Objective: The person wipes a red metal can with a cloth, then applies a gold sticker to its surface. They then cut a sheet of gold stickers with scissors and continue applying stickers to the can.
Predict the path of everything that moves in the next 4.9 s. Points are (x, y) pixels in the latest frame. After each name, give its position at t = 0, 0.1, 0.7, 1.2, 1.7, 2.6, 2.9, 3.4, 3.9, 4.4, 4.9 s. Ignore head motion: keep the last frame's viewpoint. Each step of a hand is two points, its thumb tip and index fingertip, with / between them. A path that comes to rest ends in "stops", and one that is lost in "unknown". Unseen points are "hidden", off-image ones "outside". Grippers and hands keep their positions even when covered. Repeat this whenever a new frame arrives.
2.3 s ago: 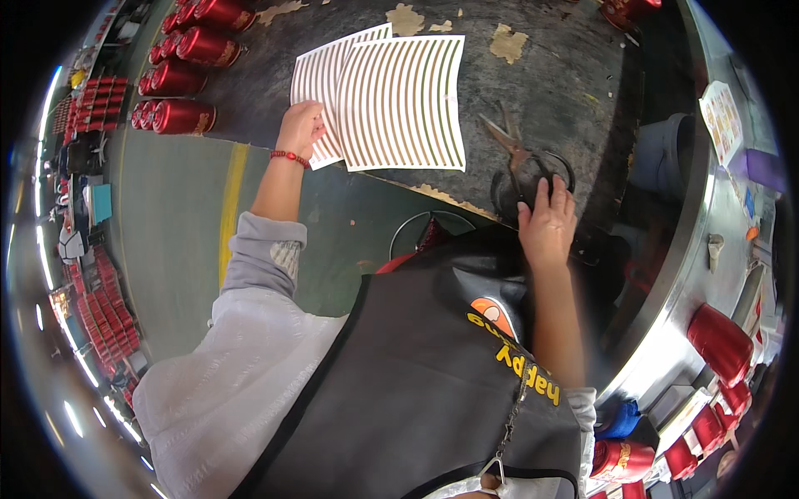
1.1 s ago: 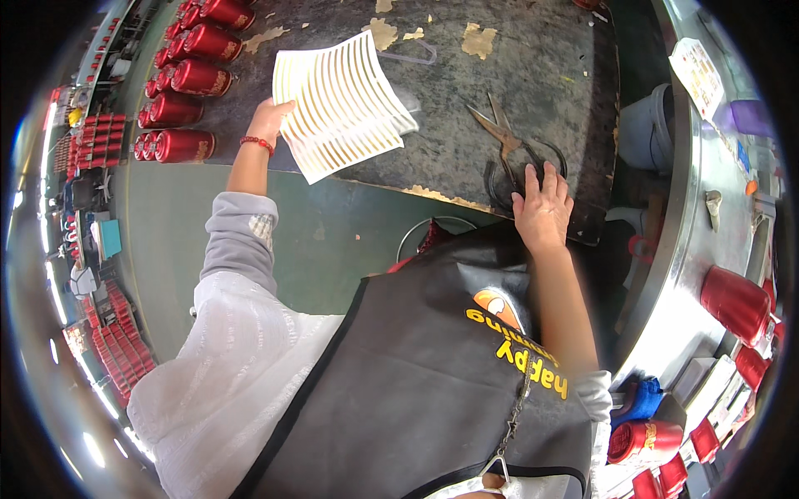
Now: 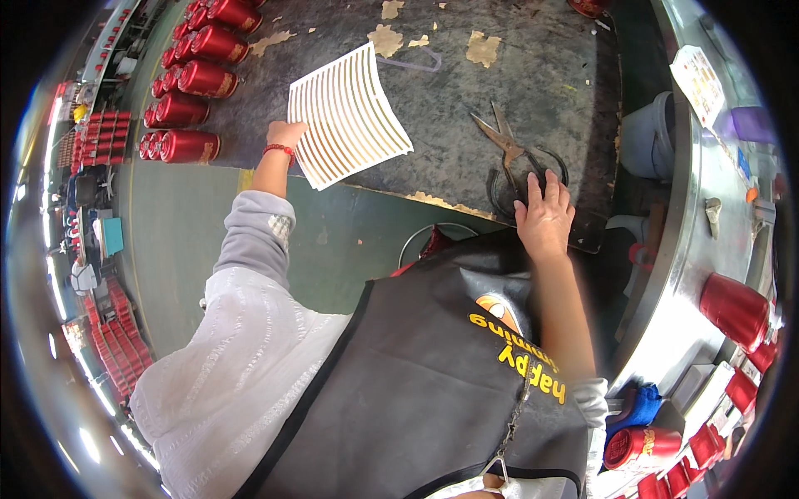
stack of gold-striped sticker sheets: (346, 117) (359, 115) (355, 106) (365, 118) (445, 123) (520, 142) (574, 155) (627, 229) (623, 297) (616, 336) (612, 394)
thin translucent purple film strip: (426, 66) (426, 66) (432, 65) (483, 101) (540, 154) (573, 214) (608, 247) (613, 312) (585, 369) (572, 384) (563, 399)
left hand: (300, 123)/(293, 130) (316, 119)/(310, 124) (299, 113)/(308, 101) (310, 114)/(319, 92) (389, 83)/(423, 59) (485, 72)/(514, 61) (552, 80)/(577, 77) (642, 155)/(659, 163) (657, 228)/(679, 230) (664, 283)/(685, 277) (664, 335)/(680, 332)

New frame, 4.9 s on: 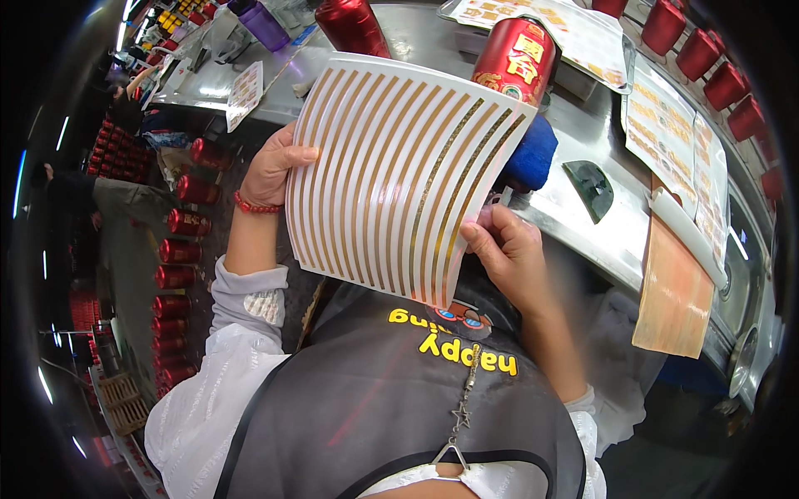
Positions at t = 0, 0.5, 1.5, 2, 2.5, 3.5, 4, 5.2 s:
stack of gold-striped sticker sheets: (393, 178) (378, 169) (320, 143) (321, 139) (330, 140) (333, 158) (343, 156) (296, 227)
thin translucent purple film strip: (483, 217) (566, 254) hidden hidden hidden hidden hidden hidden
left hand: (310, 153)/(333, 121) (299, 148)/(319, 118) (274, 134)/(295, 108) (272, 127)/(286, 105) (282, 130)/(298, 105) (284, 140)/(301, 113) (290, 149)/(304, 118) (266, 240)/(271, 227)
right hand: (463, 226)/(473, 234) (548, 265)/(537, 267) (639, 394)/(645, 388) (649, 412)/(650, 406) (646, 417)/(652, 406) (649, 398)/(651, 389) (644, 376)/(646, 349) (344, 214)/(350, 187)

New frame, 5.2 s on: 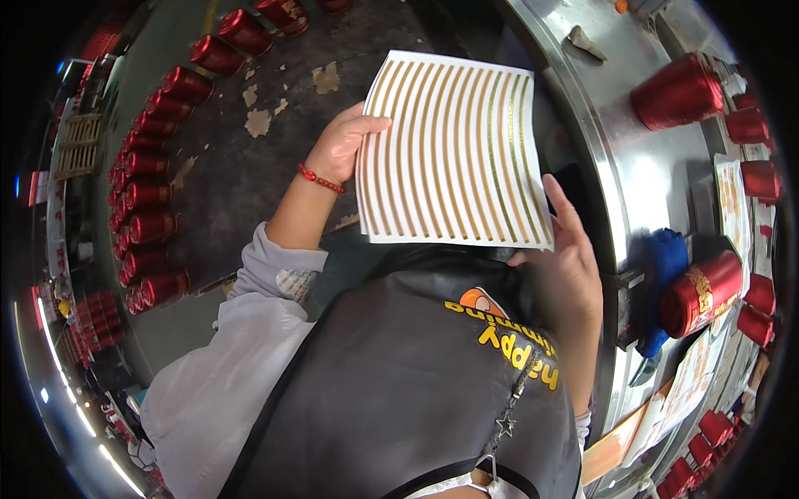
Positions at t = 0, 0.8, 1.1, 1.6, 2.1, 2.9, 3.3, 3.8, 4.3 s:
stack of gold-striped sticker sheets: (452, 152) (456, 180) (459, 183) stops
left hand: (385, 118)/(398, 106) (402, 139)/(416, 137) (404, 141)/(416, 137) (406, 144)/(418, 142) (407, 145)/(422, 144) (407, 146)/(423, 145) (407, 148)/(422, 146) (407, 147)/(423, 145) (403, 142)/(415, 136)
right hand: (563, 247)/(544, 182) (527, 259)/(528, 219) (532, 256)/(529, 220) (536, 255)/(532, 222) (541, 249)/(531, 224) (540, 247)/(528, 229) (545, 243)/(528, 229) (546, 239)/(527, 230) (548, 238)/(541, 207)

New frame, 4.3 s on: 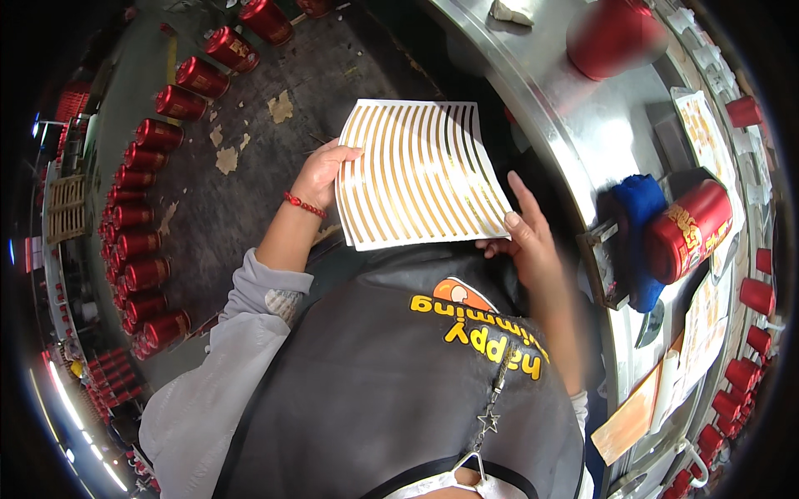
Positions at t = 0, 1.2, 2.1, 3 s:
stack of gold-striped sticker sheets: (418, 173) (636, 263) (502, 142) (445, 159)
left hand: (358, 150)/(370, 142) (566, 213)/(597, 185) (350, 114)/(398, 108) (346, 133)/(378, 114)
right hand: (508, 210)/(501, 184) (575, 335)/(572, 324) (517, 203)/(524, 196) (512, 230)/(519, 213)

